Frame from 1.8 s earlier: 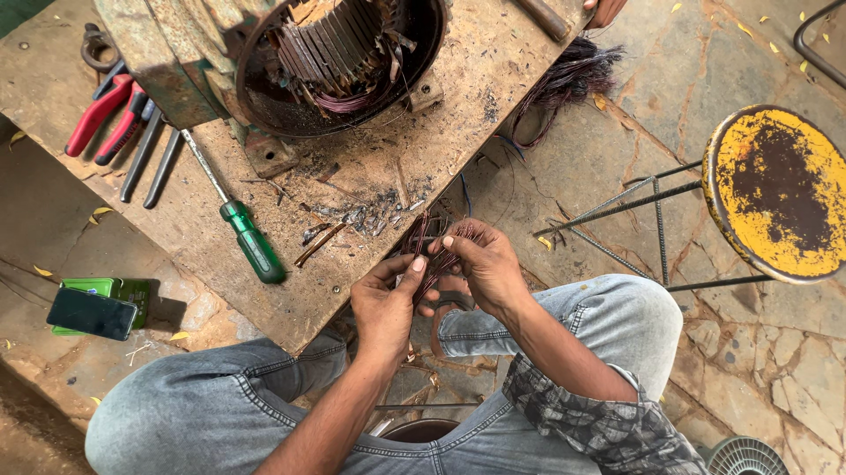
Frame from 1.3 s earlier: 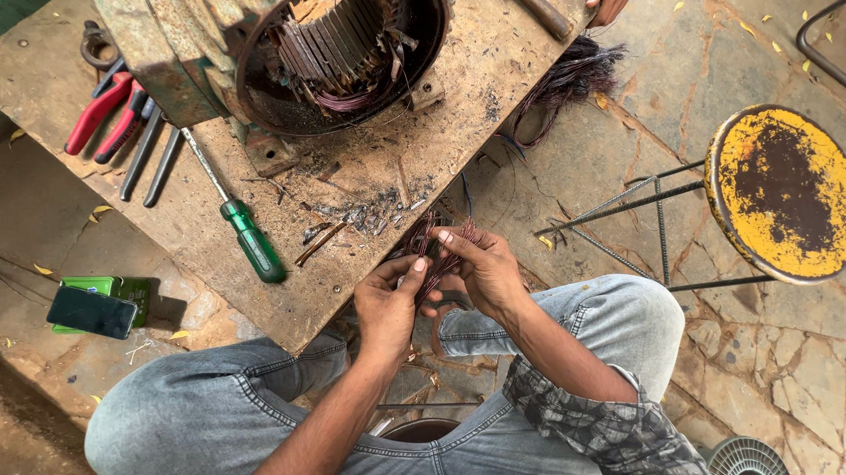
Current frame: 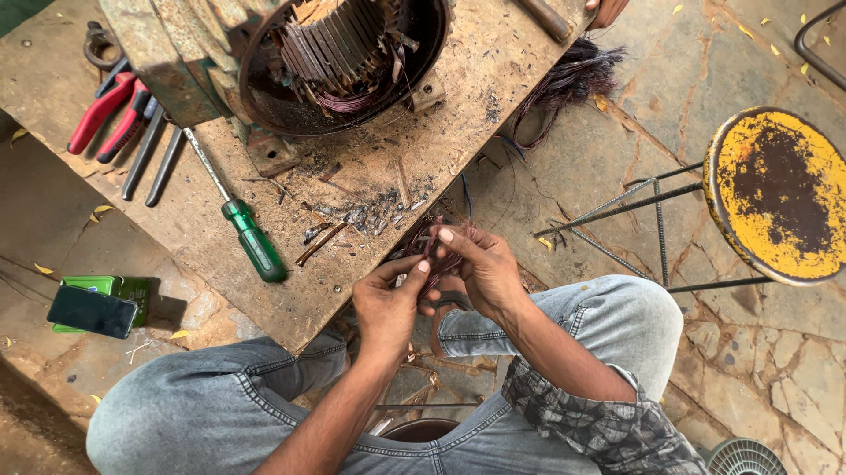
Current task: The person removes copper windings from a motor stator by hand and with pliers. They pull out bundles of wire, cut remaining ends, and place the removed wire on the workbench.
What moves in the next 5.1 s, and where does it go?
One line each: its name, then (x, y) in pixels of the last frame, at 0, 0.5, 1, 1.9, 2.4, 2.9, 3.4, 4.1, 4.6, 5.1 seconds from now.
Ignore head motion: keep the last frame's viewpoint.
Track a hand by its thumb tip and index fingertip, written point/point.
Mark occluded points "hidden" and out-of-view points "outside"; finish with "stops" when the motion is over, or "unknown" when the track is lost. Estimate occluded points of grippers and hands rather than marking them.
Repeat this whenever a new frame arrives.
small looped copper wire bundle: (432, 249) (433, 250) (433, 250) (432, 249) (436, 245) (438, 240) (442, 241) (441, 244) (451, 265) (478, 254)
left hand: (425, 266)/(426, 260) (425, 267)/(424, 261) (423, 265)/(424, 260) (423, 263)/(425, 259) (423, 258)/(424, 252) (424, 253)/(425, 247) (424, 252)/(425, 246) (425, 250)/(425, 244) (460, 278)/(443, 274) (482, 302)/(461, 279)
right hand: (450, 234)/(437, 232) (448, 235)/(442, 238) (451, 235)/(439, 237) (446, 233)/(438, 235) (451, 229)/(444, 231) (452, 227)/(445, 227) (454, 224)/(446, 226) (460, 217)/(445, 216) (481, 204)/(474, 234) (543, 185)/(533, 217)

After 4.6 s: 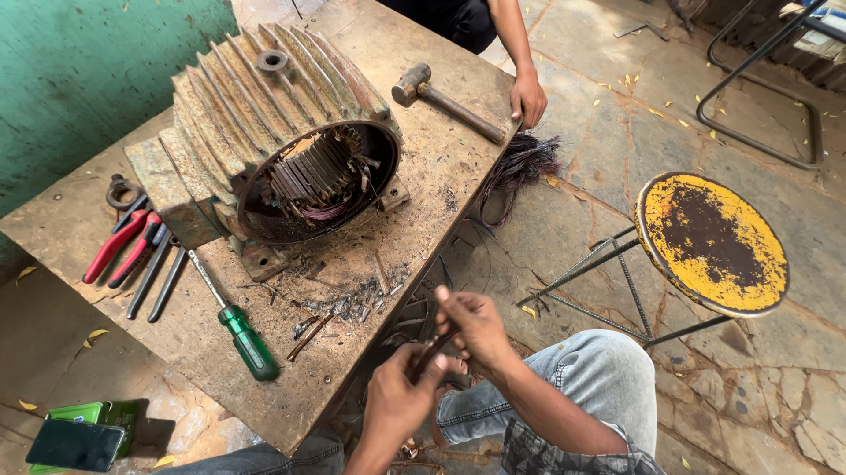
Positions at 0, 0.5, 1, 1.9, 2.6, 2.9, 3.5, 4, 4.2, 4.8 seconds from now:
small looped copper wire bundle: (431, 352) (455, 338) (461, 338) (467, 337) (459, 349) (475, 334) (470, 338) (467, 347) (463, 354) (469, 345)
whitish insulation paper strip: hidden (445, 331) (428, 343) (426, 331) (443, 359) (443, 365) (450, 344) (448, 343) (427, 350) (412, 349)
left hand: (441, 364)/(427, 364) (466, 384)/(446, 365) (456, 396)/(431, 355) (456, 380)/(415, 356) (458, 371)/(439, 388) (461, 375)/(453, 377) (455, 360)/(435, 341) (440, 349)/(443, 355) (421, 343)/(439, 355) (407, 347)/(407, 334)
right hand: (445, 293)/(446, 320) (491, 269)/(490, 297) (482, 267)/(480, 305) (466, 294)/(451, 270) (478, 270)/(483, 308) (479, 265)/(482, 301) (511, 265)/(491, 292) (498, 263)/(483, 291) (502, 261)/(488, 290) (532, 254)/(513, 287)

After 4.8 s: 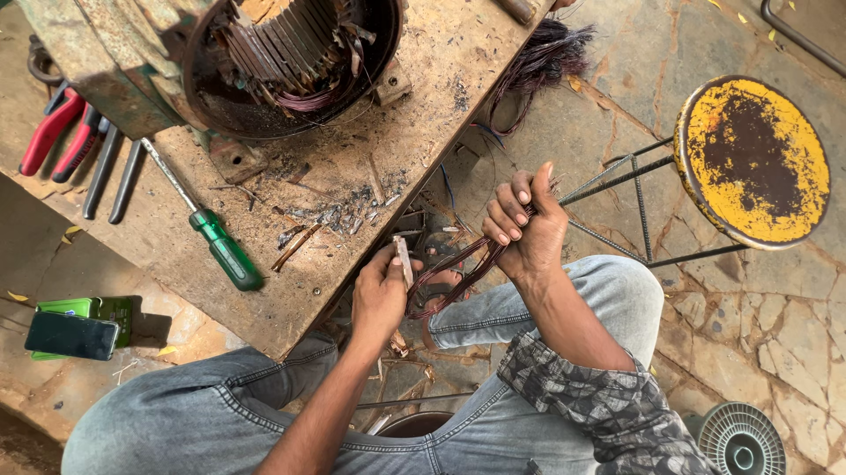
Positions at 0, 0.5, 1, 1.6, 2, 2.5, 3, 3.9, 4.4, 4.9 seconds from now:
small looped copper wire bundle: (473, 268) (472, 260) (473, 269) (532, 173) (545, 135) (563, 87) stops
long copper winding bundle: (309, 100) (309, 100) (309, 100) (309, 100) (309, 100) (309, 100) (317, 82) (328, 58) (328, 52) (318, 78)
left hand: (397, 260)/(398, 245) (473, 323)/(445, 285) (459, 315)/(444, 308) (430, 280)/(413, 246) (427, 274)/(419, 252) (428, 254)/(422, 233) (287, 185)/(268, 163) (276, 164)/(261, 141) (279, 173)/(266, 153) (293, 183)/(280, 162)
right hand: (559, 164)/(529, 202) (531, 169)/(508, 212) (547, 156)/(527, 211) (534, 143)/(554, 142) (557, 122)/(595, 102) (472, 129)/(488, 107) (366, 45)/(366, 81) (359, 48)/(369, 57) (359, 45)/(362, 53) (356, 39)/(346, 45)

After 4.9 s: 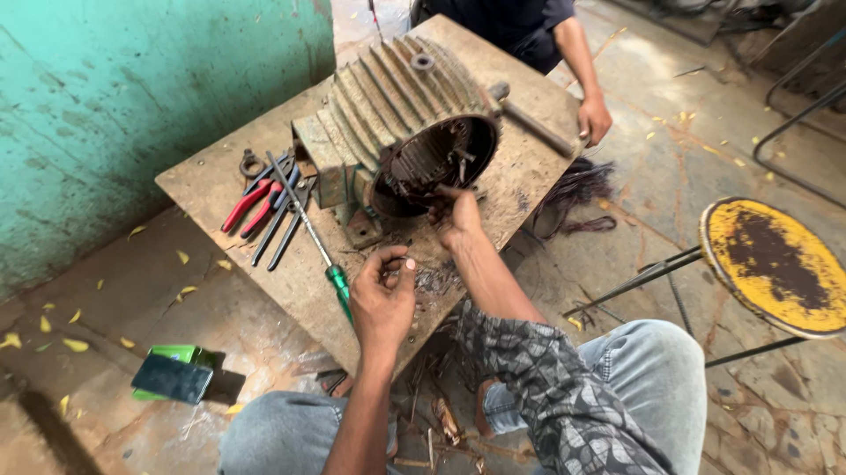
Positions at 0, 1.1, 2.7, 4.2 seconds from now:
long copper winding bundle: (434, 201) (439, 187) (433, 219) (419, 186)
left hand: (410, 263)/(401, 249) (466, 110)/(424, 60) (452, 127)/(419, 74) unknown
right hand: (442, 183)/(435, 187) (452, 170)/(439, 183) (458, 200)/(449, 215) (466, 224)/(467, 201)

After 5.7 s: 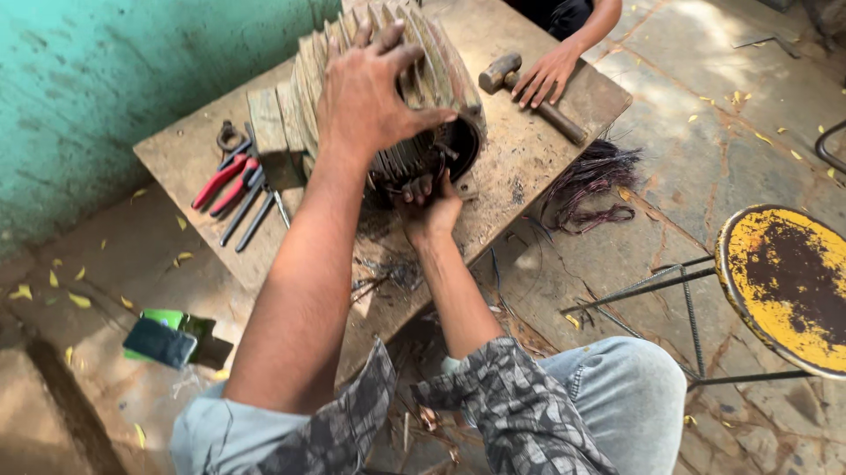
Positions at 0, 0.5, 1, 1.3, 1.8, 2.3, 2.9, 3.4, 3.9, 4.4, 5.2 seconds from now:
long copper winding bundle: (422, 186) (444, 291) (601, 239) (621, 207) (601, 185) (601, 185) (601, 185) hidden hidden hidden hidden
left hand: (455, 123)/(419, 49) (448, 118)/(410, 59) (447, 104)/(401, 62) (450, 109)/(423, 61) (461, 109)/(431, 59) (592, 431)/(603, 381) outside (390, 260)/(381, 265) (352, 252)/(325, 259) (318, 245)/(305, 247) (311, 228)/(286, 233)
right hand: (450, 172)/(432, 192) (471, 268)/(451, 286) (637, 260)/(622, 295) (630, 190)/(615, 191) (663, 148)/(663, 151) (770, 112)/(753, 111) (711, 151)/(690, 153) (647, 162)/(615, 166) (519, 215)/(521, 203) (501, 216)/(500, 206) (390, 172)/(391, 182)

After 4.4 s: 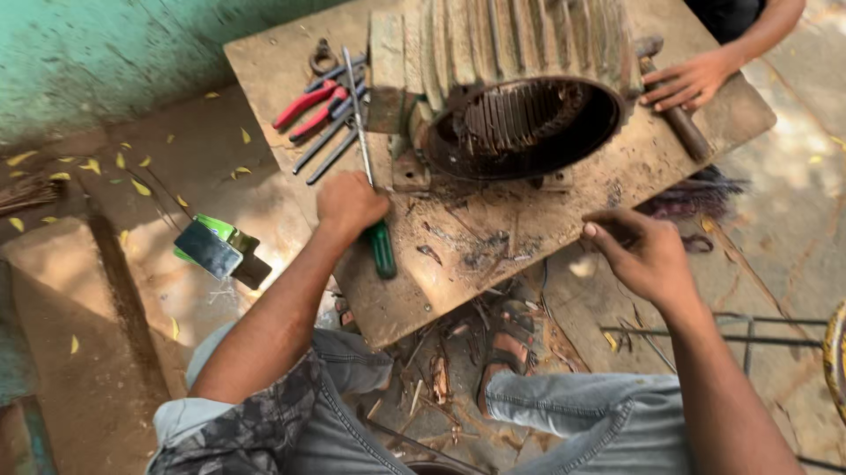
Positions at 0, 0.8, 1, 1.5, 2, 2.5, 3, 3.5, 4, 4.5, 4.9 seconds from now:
thin brown slot wedge: hidden (481, 151) (485, 190) hidden hidden hidden hidden hidden hidden hidden hidden
left hand: (376, 195)/(360, 192) (375, 176)/(348, 173) (389, 173)/(368, 172) (427, 194)/(411, 187) (436, 199)/(409, 192) (438, 198)/(414, 196) (441, 196)/(416, 187) (441, 191)/(429, 184) stops
right hand: (587, 229)/(588, 217) (478, 142)/(473, 153) (486, 208)/(484, 221) (532, 184)/(544, 183) (519, 154)/(528, 162) (543, 240)/(558, 241) (555, 149)/(571, 162) (546, 153)/(563, 144) (555, 154)/(570, 159) (556, 146)/(563, 144) (548, 148)/(564, 160)

